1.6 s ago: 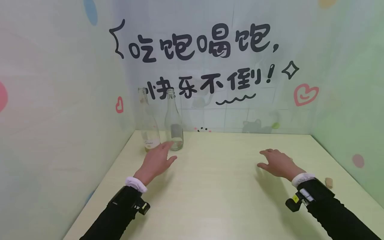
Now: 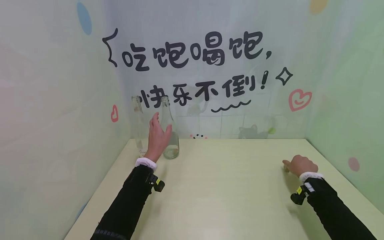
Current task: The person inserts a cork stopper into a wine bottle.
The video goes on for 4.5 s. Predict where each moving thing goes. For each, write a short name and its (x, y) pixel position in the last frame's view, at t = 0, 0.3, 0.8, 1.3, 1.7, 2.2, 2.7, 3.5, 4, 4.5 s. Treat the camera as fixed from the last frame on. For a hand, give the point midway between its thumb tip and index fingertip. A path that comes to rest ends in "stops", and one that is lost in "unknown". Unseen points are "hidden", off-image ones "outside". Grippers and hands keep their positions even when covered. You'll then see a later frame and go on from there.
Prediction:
clear glass bottle with dark label: (170, 132) (170, 132) (170, 132) (170, 131) (169, 131) (171, 134) (176, 139) (184, 149) (192, 158) (205, 168)
cork stopper: (286, 169) hidden hidden hidden hidden (266, 145) (257, 140) (250, 135) (249, 136) (254, 133)
left hand: (163, 118) (163, 117) (164, 115) (165, 115) (166, 119) (168, 122) (174, 127) (182, 138) (192, 147) (204, 156)
right hand: (280, 166) (279, 167) (279, 166) (270, 158) (265, 152) (259, 146) (252, 139) (242, 134) (242, 135) (246, 131)

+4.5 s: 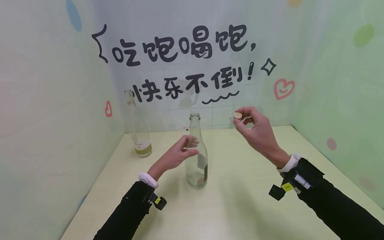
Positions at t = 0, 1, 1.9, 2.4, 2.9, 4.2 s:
clear glass bottle with dark label: (196, 155) (215, 168) stops
cork stopper: (238, 117) (233, 109) (220, 114) (217, 119) stops
left hand: (195, 144) (213, 157) stops
right hand: (231, 117) (227, 111) (214, 116) (212, 120) (213, 123) (212, 124)

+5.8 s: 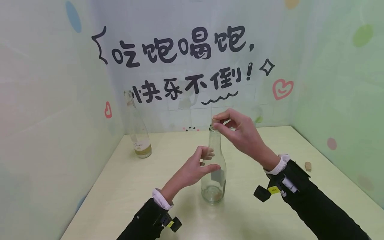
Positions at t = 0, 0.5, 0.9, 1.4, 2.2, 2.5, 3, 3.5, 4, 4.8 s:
clear glass bottle with dark label: (214, 168) (214, 168) (214, 169) (214, 168) (213, 168) (218, 165) (234, 154) (251, 142) (261, 133) (275, 124)
cork stopper: (215, 122) (215, 122) (215, 122) (215, 122) (215, 122) (220, 121) (239, 112) (259, 102) (269, 96) (285, 89)
left hand: (212, 158) (213, 157) (213, 157) (200, 148) (176, 151) (169, 154) (162, 158) (159, 160) (158, 162) (154, 164)
right hand: (210, 124) (211, 124) (213, 124) (209, 146) (208, 164) (212, 161) (228, 150) (246, 137) (256, 130) (269, 119)

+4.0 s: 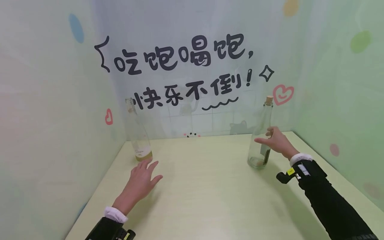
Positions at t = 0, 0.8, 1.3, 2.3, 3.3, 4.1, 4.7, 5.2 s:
clear glass bottle with dark label: (262, 138) (275, 129) (274, 127) stops
cork stopper: (269, 101) (285, 93) stops
left hand: (159, 167) (155, 169) (156, 169) (145, 166) (131, 156) (126, 142) (128, 132) unknown
right hand: (257, 134) (270, 124) (270, 123) (288, 143) (297, 168) (294, 173) (278, 165) (267, 153)

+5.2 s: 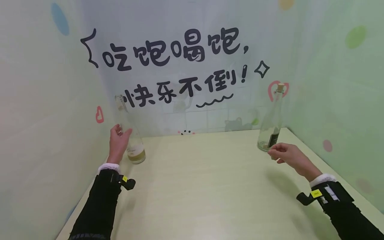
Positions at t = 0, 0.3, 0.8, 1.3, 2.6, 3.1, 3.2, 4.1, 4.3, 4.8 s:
clear glass bottle with white and gold label: (130, 133) (130, 133) (131, 133) (137, 135) (169, 150) (189, 161) (192, 163) (212, 174) stops
cork stopper: hidden (267, 150) (266, 152) (263, 153) (260, 152) (261, 149) (261, 148) (243, 123) (235, 117) (225, 109)
right hand: (264, 151) (260, 149) (258, 150) (255, 150) (254, 144) (254, 140) (253, 140) (237, 116) (231, 110) (221, 103)

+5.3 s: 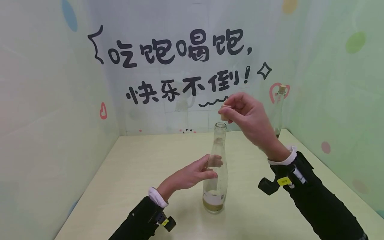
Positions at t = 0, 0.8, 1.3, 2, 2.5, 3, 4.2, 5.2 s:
cork stopper: (225, 114) (221, 119) (220, 122) stops
left hand: (216, 163) (215, 163) (215, 163) (216, 164) (216, 163) (216, 163) (215, 165) (187, 158)
right hand: (221, 110) (217, 117) (216, 122) (216, 124) (216, 124) (216, 125) (216, 127) (209, 155)

